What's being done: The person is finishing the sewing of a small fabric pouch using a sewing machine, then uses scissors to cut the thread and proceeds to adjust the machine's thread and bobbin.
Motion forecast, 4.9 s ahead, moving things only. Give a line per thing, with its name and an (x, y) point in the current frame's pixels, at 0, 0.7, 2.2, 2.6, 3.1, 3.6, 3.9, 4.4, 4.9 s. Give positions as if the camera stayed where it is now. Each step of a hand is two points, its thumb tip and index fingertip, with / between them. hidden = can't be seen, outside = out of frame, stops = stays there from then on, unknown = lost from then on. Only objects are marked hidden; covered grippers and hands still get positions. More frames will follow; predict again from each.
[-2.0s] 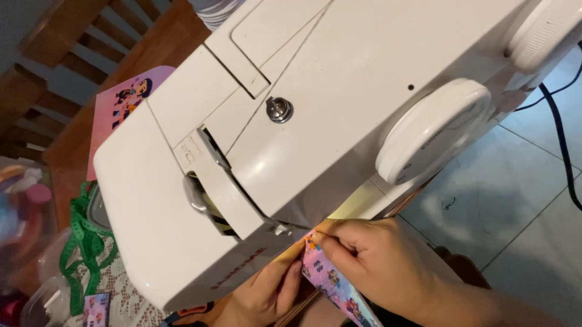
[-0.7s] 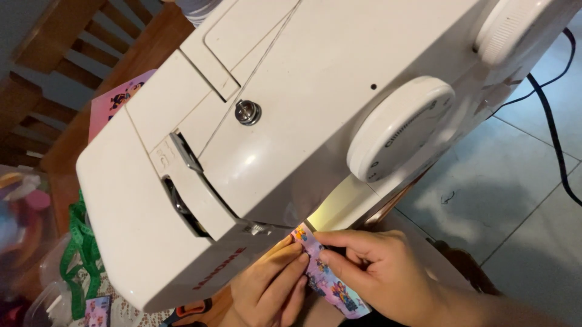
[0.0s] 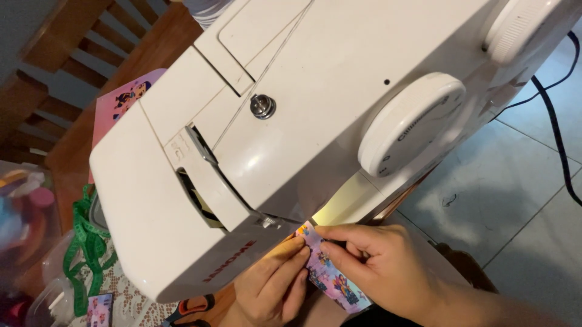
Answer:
pink printed fabric piece with black lining: (331, 274) (328, 274) (325, 257) (325, 248) (313, 239) (313, 236) (308, 235) stops
left hand: (304, 269)/(306, 251) (298, 265)/(299, 246) (346, 293)/(315, 248) (347, 281)/(327, 252) (334, 275)/(322, 292) (348, 271)/(344, 270) (349, 271)/(343, 270) (346, 269)/(338, 269) (342, 263)/(333, 263)
right hand: (323, 247)/(317, 234) (316, 239)/(309, 233) (342, 245)/(328, 235) (341, 258)/(337, 237) (344, 256)/(339, 229) (354, 262)/(341, 241) (345, 266)/(338, 245) (341, 261)/(337, 245) (337, 259)/(334, 244)

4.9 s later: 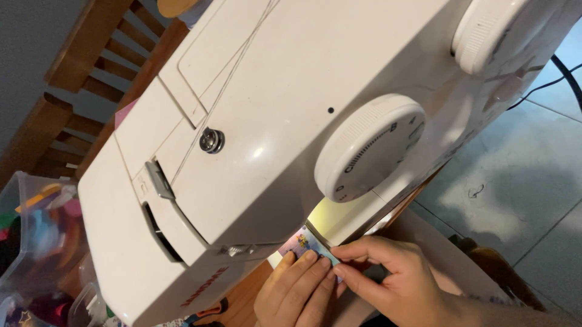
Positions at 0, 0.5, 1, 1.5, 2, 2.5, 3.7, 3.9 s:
left hand: (341, 274)/(331, 275) (340, 275)/(328, 267) (333, 271)/(321, 262) (327, 267)/(316, 257) (321, 265)/(311, 253) (317, 260)/(304, 248) (293, 257)/(292, 239) (290, 260)/(294, 241)
right hand: (337, 269)/(333, 254) (333, 266)/(329, 253) (331, 265)/(327, 249) (328, 263)/(325, 249) (333, 260)/(324, 246) (341, 253)/(327, 241) (328, 248)/(308, 237) (329, 248)/(305, 235)

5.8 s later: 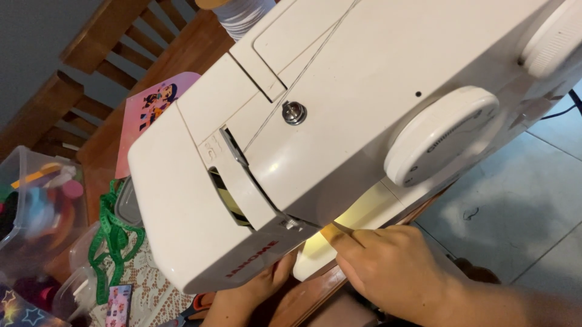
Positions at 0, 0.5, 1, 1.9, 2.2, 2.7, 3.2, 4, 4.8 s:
pink printed fabric piece with black lining: hidden hidden hidden hidden hidden (216, 248) (232, 261) (227, 293) (227, 293)
red and black scissors: (194, 309) (194, 309) (194, 309) (194, 309) (194, 309) (194, 309) (194, 309) (228, 289) (249, 326)
right hand: (342, 244)/(329, 229) (353, 244)/(331, 231) (354, 243)/(332, 229) (338, 176)/(342, 196) (328, 157)/(329, 167) (335, 222)/(345, 236) (288, 293)/(291, 295) outside/(203, 317) outside

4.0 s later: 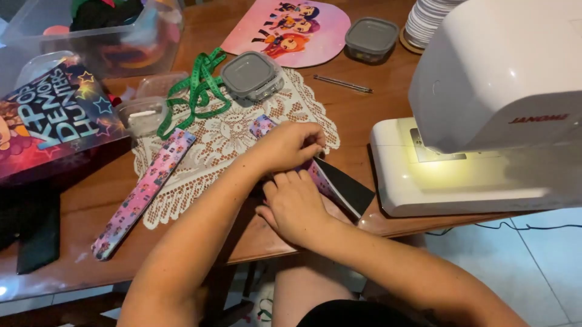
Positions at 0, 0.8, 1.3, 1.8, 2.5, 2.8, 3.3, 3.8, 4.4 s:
pink printed fabric piece with black lining: (327, 182) (327, 182) (327, 182) (327, 182) (320, 182) (251, 192) (267, 177) stops
red and black scissors: (264, 195) (288, 227) (376, 205) (348, 196) (340, 199) (295, 161) (303, 164) stops
white sewing machine extension table: (427, 186) (427, 186) (427, 186) (427, 186) (427, 186) (427, 186) (427, 186) (438, 192) (417, 198)
left hand: (323, 149)/(322, 147) (326, 150)/(322, 152) (330, 153)/(329, 155) (335, 159)/(335, 160) (266, 167)/(276, 165) (223, 144)/(233, 138) (378, 119)/(388, 88) (419, 170)/(397, 154) (398, 181)/(380, 177)
right hand: (260, 206)/(271, 191) (305, 236)/(308, 227) (385, 235)/(418, 235) (357, 216)/(382, 218) (351, 235)/(368, 215) (322, 183)/(323, 174) (353, 243)/(353, 232) (499, 204)/(531, 160) (478, 213)/(527, 163)

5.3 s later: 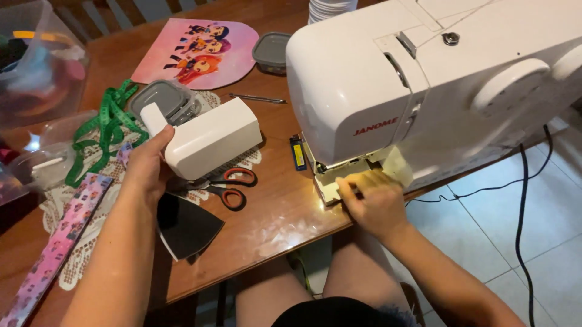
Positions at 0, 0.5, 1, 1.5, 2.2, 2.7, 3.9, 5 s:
white sewing machine extension table: (209, 138) (229, 126) (229, 134) stops
metal bobbin case: hidden hidden (324, 196) (290, 228) (262, 197) (268, 198) stops
thin sewing thread: (464, 18) (464, 18) (464, 18) (464, 18) (464, 18) (464, 18) outside outside
left hand: (173, 125)/(177, 138) (191, 120)/(199, 130) (257, 194)/(264, 184) (282, 227)/(290, 216) (228, 240)/(235, 231) (307, 123)/(305, 111) outside unknown
right hand: (335, 183)/(344, 183) (360, 169)/(371, 185) (334, 195)/(340, 211) (291, 235)/(286, 223) (261, 202)/(271, 198) (480, 25)/(480, 17) outside outside

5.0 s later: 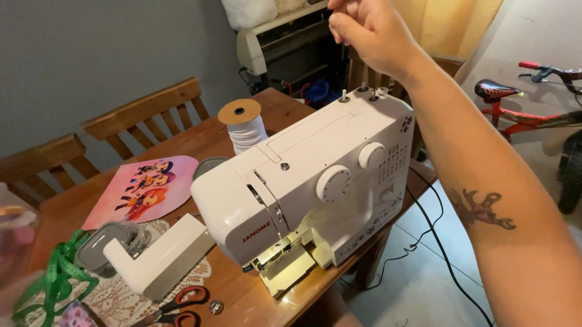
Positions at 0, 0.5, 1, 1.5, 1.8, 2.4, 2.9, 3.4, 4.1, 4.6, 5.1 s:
clear plastic bobbin: hidden hidden (141, 228) hidden hidden hidden hidden hidden (187, 241) (194, 234) (192, 242)
thin sewing thread: (314, 100) (238, 169) (98, 297) (249, 180) (252, 197) (210, 101) (187, 184) (215, 194) (194, 239) (199, 236) (197, 242)
right hand: (333, 18)/(329, 16) (303, 5)/(299, 10) (148, 226)/(124, 209) (204, 122)/(198, 111) (223, 111)/(220, 107) (295, 47)/(263, 38) (190, 189)/(174, 177) (203, 187)/(199, 184) (200, 236)/(202, 241) (208, 226)/(212, 228) (208, 235)/(209, 234)

